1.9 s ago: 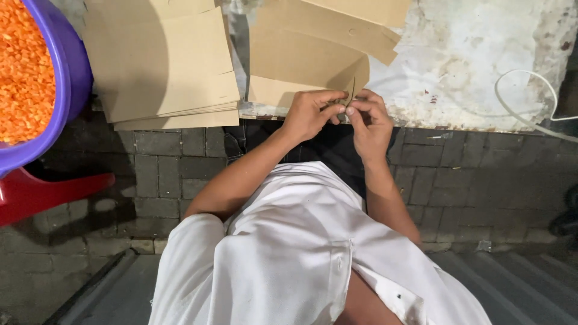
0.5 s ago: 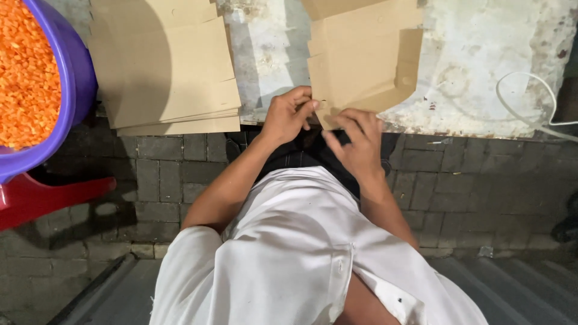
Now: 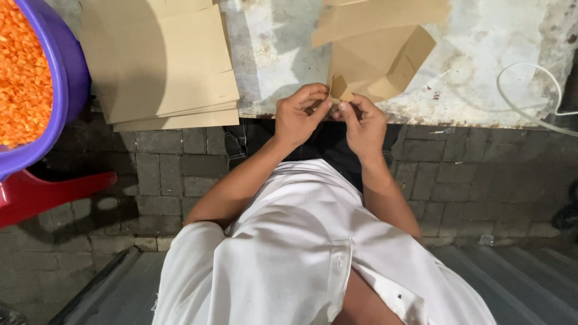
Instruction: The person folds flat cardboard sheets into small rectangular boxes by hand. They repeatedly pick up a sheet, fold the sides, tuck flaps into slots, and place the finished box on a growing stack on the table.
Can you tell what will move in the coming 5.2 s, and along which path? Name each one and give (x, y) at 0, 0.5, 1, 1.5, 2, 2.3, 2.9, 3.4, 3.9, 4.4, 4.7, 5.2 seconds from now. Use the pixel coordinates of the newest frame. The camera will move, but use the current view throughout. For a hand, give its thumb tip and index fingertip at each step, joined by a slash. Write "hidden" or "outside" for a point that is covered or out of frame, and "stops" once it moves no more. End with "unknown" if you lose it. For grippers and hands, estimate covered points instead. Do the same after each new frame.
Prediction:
brown cardboard sheet folded into a lidded box: (377, 45) (376, 52) (374, 42) (378, 36) (380, 35) (349, 32) (327, 56) (316, 51) (318, 49) (302, 104) (295, 106) (281, 102)
left hand: (329, 102)/(326, 88) (330, 104)/(328, 94) (332, 105)/(330, 100) (336, 105)/(340, 105) (336, 110)/(334, 109) (307, 93)/(296, 88) (320, 86)/(317, 68) (354, 77)/(352, 74) (349, 95)/(348, 96) (353, 93)/(352, 101) (345, 89)/(342, 96) (282, 95)/(279, 101)
right hand: (344, 103)/(342, 101) (340, 106)/(339, 95) (338, 105)/(338, 96) (341, 104)/(340, 94) (340, 101)/(342, 89) (376, 109)/(372, 105) (349, 99)/(371, 69) (346, 111)/(351, 103) (355, 94)/(350, 102) (350, 100)/(349, 104) (351, 98)/(349, 103) (363, 104)/(350, 101)

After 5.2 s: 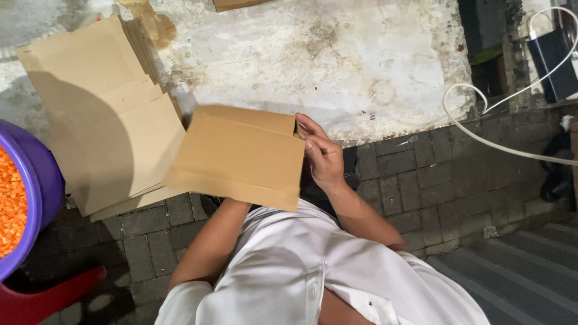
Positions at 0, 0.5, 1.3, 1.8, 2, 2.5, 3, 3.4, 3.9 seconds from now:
brown cardboard sheet folded into a lidded box: (239, 155) (242, 141) (268, 144) (300, 99) (283, 90) (345, 127) (346, 150) (347, 156) (336, 169)
left hand: (241, 149)/(240, 155) (289, 139)/(285, 148) (286, 138)/(292, 131) (263, 129)/(247, 103) (273, 132)/(242, 104) (291, 150)/(294, 141) (290, 149)/(287, 143) (289, 146)/(288, 151) (289, 145)/(293, 148)
right hand: (306, 140)/(296, 140) (300, 139)/(302, 131) (297, 144)/(302, 135) (338, 115)/(338, 100) (322, 128)/(337, 110) (323, 143)/(324, 138) (320, 144)/(315, 151) (321, 143)/(316, 140) (336, 145)/(333, 143)

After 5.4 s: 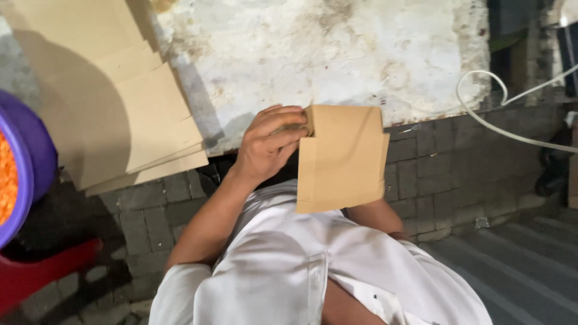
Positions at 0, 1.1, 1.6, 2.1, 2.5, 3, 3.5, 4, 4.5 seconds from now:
brown cardboard sheet folded into a lidded box: (343, 155) (286, 101) (288, 109) (292, 92) (275, 105) (269, 100) (263, 104) stops
left hand: (302, 134)/(306, 135) (244, 106)/(243, 85) (251, 106)/(249, 84) (308, 137)/(294, 120) (318, 144)/(307, 136) (299, 135)/(293, 133) (302, 133)/(300, 134) stops
right hand: (332, 162)/(335, 155) (362, 115)/(361, 94) (340, 118)/(332, 96) (311, 126)/(341, 107) (299, 144)/(306, 126) (308, 135)/(315, 132) stops

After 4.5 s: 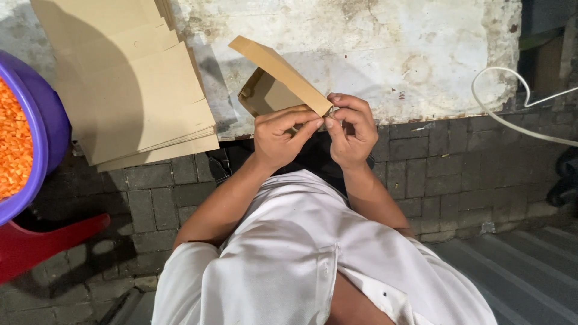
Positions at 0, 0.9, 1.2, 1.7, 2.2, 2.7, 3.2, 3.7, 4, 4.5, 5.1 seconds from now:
brown cardboard sheet folded into a lidded box: (278, 86) (277, 91) (279, 90) (273, 86) (272, 80) (289, 91) (300, 95) (335, 91) (347, 94) stops
left hand: (318, 118)/(318, 116) (316, 120)/(322, 119) (309, 111)/(313, 111) (316, 105)/(315, 107) (318, 110)/(325, 113) (305, 109)/(297, 97) (262, 73)/(249, 56) (300, 111)/(304, 116) (315, 125)/(317, 127) (319, 121)/(322, 123) (325, 122)/(324, 124)
right hand: (327, 116)/(332, 114) (323, 119)/(329, 114) (318, 121)/(327, 116) (316, 123)/(330, 108) (315, 122)/(330, 100) (336, 107)/(350, 91) (352, 96)/(360, 84) (325, 140)/(331, 118) (327, 125)/(337, 121) (338, 121)/(339, 121) (328, 123)/(336, 113)

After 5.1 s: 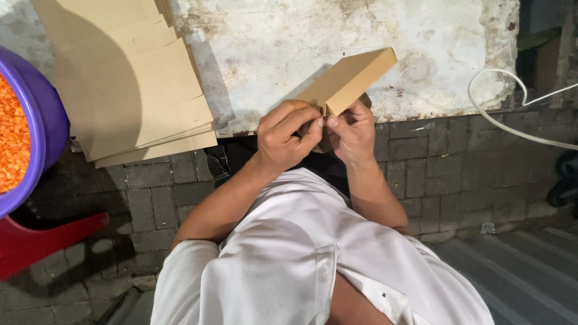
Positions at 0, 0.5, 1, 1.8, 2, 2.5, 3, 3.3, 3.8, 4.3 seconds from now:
brown cardboard sheet folded into a lidded box: (345, 88) (345, 89) (312, 79) (307, 73) (304, 72) (304, 66) (302, 64) (303, 62) (298, 55) (306, 75)
left hand: (322, 112)/(321, 114) (325, 115)/(324, 109) (284, 87)/(284, 78) (289, 99)/(288, 93) (285, 97)/(284, 90) (272, 88)/(273, 78) (269, 90)/(271, 79) (280, 97)/(280, 86) (297, 108)/(293, 91) (286, 112)/(299, 95)
right hand: (326, 116)/(333, 106) (325, 114)/(324, 96) (341, 109)/(358, 81) (301, 118)/(323, 90) (295, 122)/(316, 86) (285, 111)/(308, 74) (285, 110)/(308, 75) (288, 108)/(311, 74) (294, 108)/(310, 97) (344, 84)/(356, 58)

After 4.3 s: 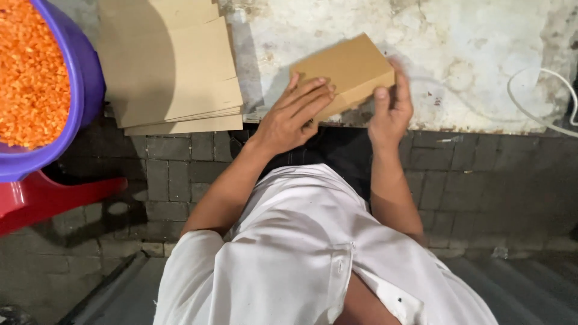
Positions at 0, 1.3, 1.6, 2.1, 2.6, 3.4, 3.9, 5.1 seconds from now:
flat die-cut brown cardboard sheet: (169, 50) (169, 50) (169, 50) (169, 50) (113, 54) (284, 47) (309, 43) (303, 41)
left hand: (317, 109)/(334, 94) outside outside (223, 114)/(212, 83) (206, 100)/(205, 112) (320, 129)/(323, 125) (342, 122)/(344, 119) (334, 102)/(331, 93)
right hand: (381, 88)/(398, 63) (378, 25)/(378, 20) (372, 28)/(370, 26) (366, 33)/(365, 33) (367, 31)/(367, 33) (335, 64)/(334, 43) (354, 88)/(358, 85) (341, 99)/(345, 94)

